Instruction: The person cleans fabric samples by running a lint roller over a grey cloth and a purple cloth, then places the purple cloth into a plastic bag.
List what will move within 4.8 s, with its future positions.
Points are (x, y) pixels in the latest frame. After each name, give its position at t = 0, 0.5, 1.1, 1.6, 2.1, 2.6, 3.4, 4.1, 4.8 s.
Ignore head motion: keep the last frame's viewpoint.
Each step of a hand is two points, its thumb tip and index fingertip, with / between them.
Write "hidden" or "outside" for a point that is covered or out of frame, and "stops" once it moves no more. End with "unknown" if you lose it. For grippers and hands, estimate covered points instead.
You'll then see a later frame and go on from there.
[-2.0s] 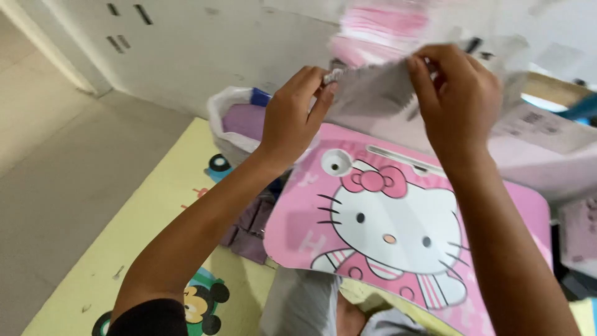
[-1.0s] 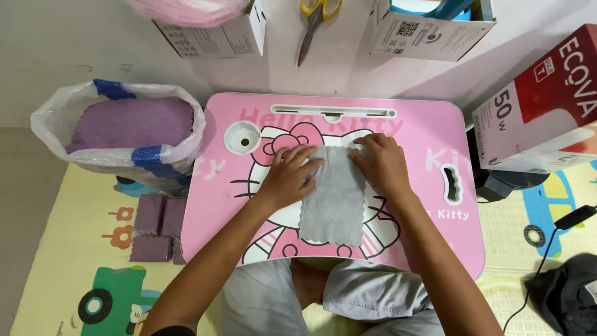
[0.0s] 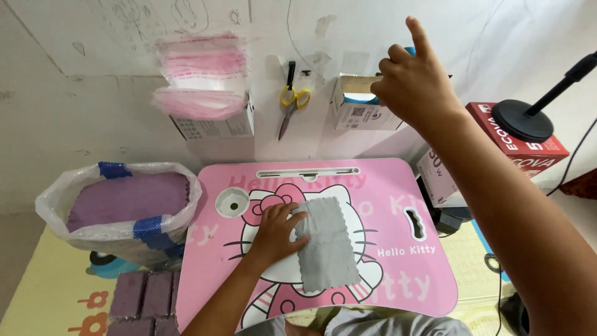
blue lint roller: (371, 96) (424, 45) (381, 267) (338, 254) (328, 224) (350, 298) (342, 294) (304, 209) (341, 290)
left hand: (307, 238)/(305, 213) (308, 232)/(303, 212) (299, 236)/(304, 213) (290, 224)/(295, 204) (293, 223)/(295, 207) (296, 226)/(295, 206) (294, 224)/(293, 207) (273, 206)/(280, 193) (292, 222)/(292, 207)
right hand: (392, 89)/(391, 86) (443, 39)/(456, 28) (396, 297)/(395, 272) (340, 283)/(343, 260) (332, 245)/(334, 227) (368, 327)/(361, 305) (354, 326)/(353, 304) (312, 226)/(311, 210) (349, 326)/(349, 299)

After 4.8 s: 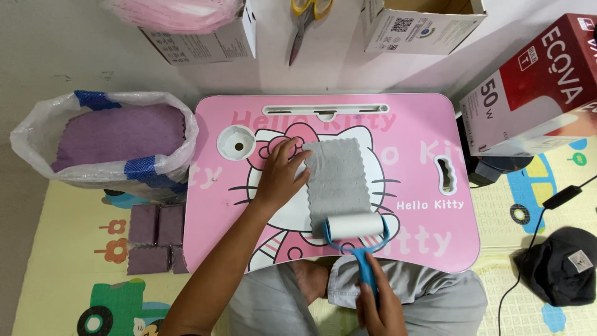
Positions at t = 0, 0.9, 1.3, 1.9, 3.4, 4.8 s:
blue lint roller: (359, 247) (366, 237) (358, 219) (345, 194) (348, 215) (347, 157)
right hand: (365, 286)/(368, 256) (376, 272)/(376, 243) (371, 249)/(367, 223) (356, 223)/(354, 198) (356, 248)/(357, 223) (349, 180)/(355, 156)

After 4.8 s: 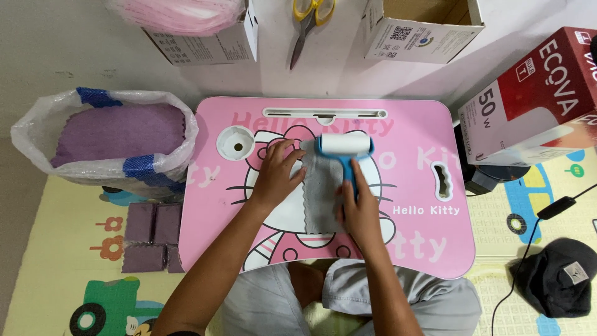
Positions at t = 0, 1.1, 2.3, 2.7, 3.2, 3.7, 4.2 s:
blue lint roller: (345, 160) (332, 207) (328, 154) (342, 198) (353, 226) (352, 153) (371, 256)
left hand: (304, 168)/(303, 152) (300, 168)/(301, 154) (291, 153)/(297, 135) (304, 164)/(303, 148) (306, 169)/(305, 150) stops
right hand: (346, 182)/(353, 159) (351, 232)/(341, 207) (336, 173)/(334, 154) (352, 229)/(353, 204) (353, 263)/(359, 234) (352, 177)/(358, 155) (386, 288)/(383, 263)

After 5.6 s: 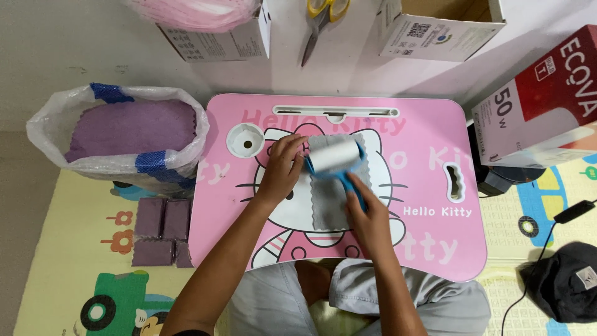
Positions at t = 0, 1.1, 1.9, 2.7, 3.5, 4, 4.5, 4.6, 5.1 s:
blue lint roller: (340, 174) (360, 221) (373, 222) (338, 173) (346, 181) (342, 173) (359, 236) (357, 216) (354, 160)
left hand: (304, 152)/(310, 135) (313, 165)/(313, 150) (313, 166)/(314, 151) (298, 155)/(309, 142) (305, 152)/(311, 138) (299, 155)/(307, 139) (312, 162)/(311, 149) stops
right hand: (348, 197)/(348, 176) (360, 256)/(366, 227) (382, 253)/(384, 226) (351, 193)/(345, 172) (354, 204)/(355, 182) (351, 197)/(351, 175) (363, 274)/(369, 243) (360, 249)/(365, 220) (354, 187)/(361, 162)

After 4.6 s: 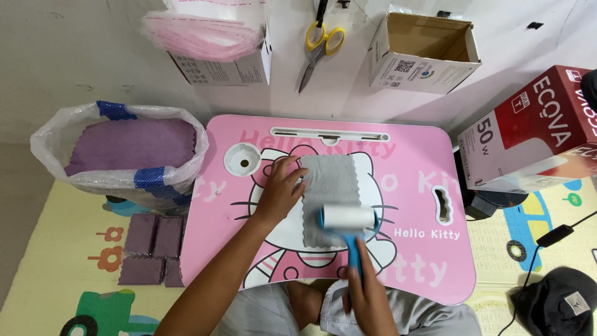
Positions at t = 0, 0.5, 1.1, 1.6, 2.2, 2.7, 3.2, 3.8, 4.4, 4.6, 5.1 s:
blue lint roller: (350, 236) (347, 182) (355, 247) (336, 232) (338, 226) (325, 179) (357, 259) (345, 161) (373, 262) (415, 233) (492, 33)
left hand: (305, 183)/(306, 171) (305, 182)/(308, 169) (309, 186)/(307, 171) (300, 178)/(305, 166) (299, 182)/(305, 168) (288, 167)/(296, 153) (308, 186)/(308, 172) (308, 185)/(307, 171) (310, 183)/(310, 169) stops
right hand: (353, 270)/(358, 241) (347, 209)/(354, 184) (376, 268)/(367, 247) (354, 250)/(345, 232) (349, 253)/(347, 230) (335, 197)/(332, 178) (362, 295)/(369, 264) (345, 181)/(354, 162) (391, 296)/(385, 272) (425, 279)/(437, 245) outside/(528, 12)

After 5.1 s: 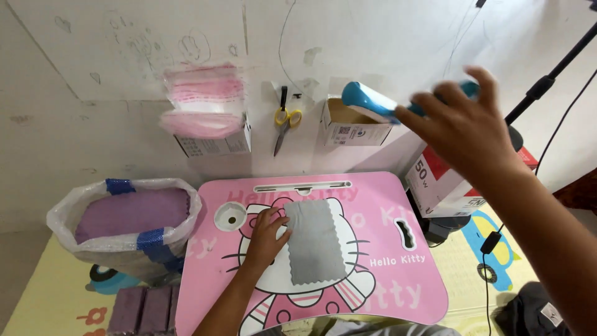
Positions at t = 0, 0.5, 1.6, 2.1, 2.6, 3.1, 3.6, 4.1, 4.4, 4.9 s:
grey and purple scalloped cloth: (314, 242) (314, 242) (314, 242) (314, 242) (314, 242) (317, 238) (324, 234) (321, 220) (323, 228) (324, 232)
blue lint roller: (392, 110) (365, 95) (351, 118) (369, 118) stops
left hand: (289, 232)/(288, 220) (289, 233)/(288, 221) (289, 231)/(285, 214) (292, 229)/(285, 213) (291, 227)/(289, 212) (289, 212)/(288, 202) (290, 212)/(290, 205) (290, 194)/(293, 189) (294, 219)/(296, 214) (299, 253)/(299, 252)
right hand: (442, 115)/(395, 103) (398, 88)/(378, 87) (374, 117)/(357, 112) (331, 207)/(331, 202) (332, 208)/(329, 199) (332, 210)/(329, 203) (331, 202)/(329, 197) (333, 194)/(331, 192) (342, 211)/(341, 210) (353, 244)/(349, 242)

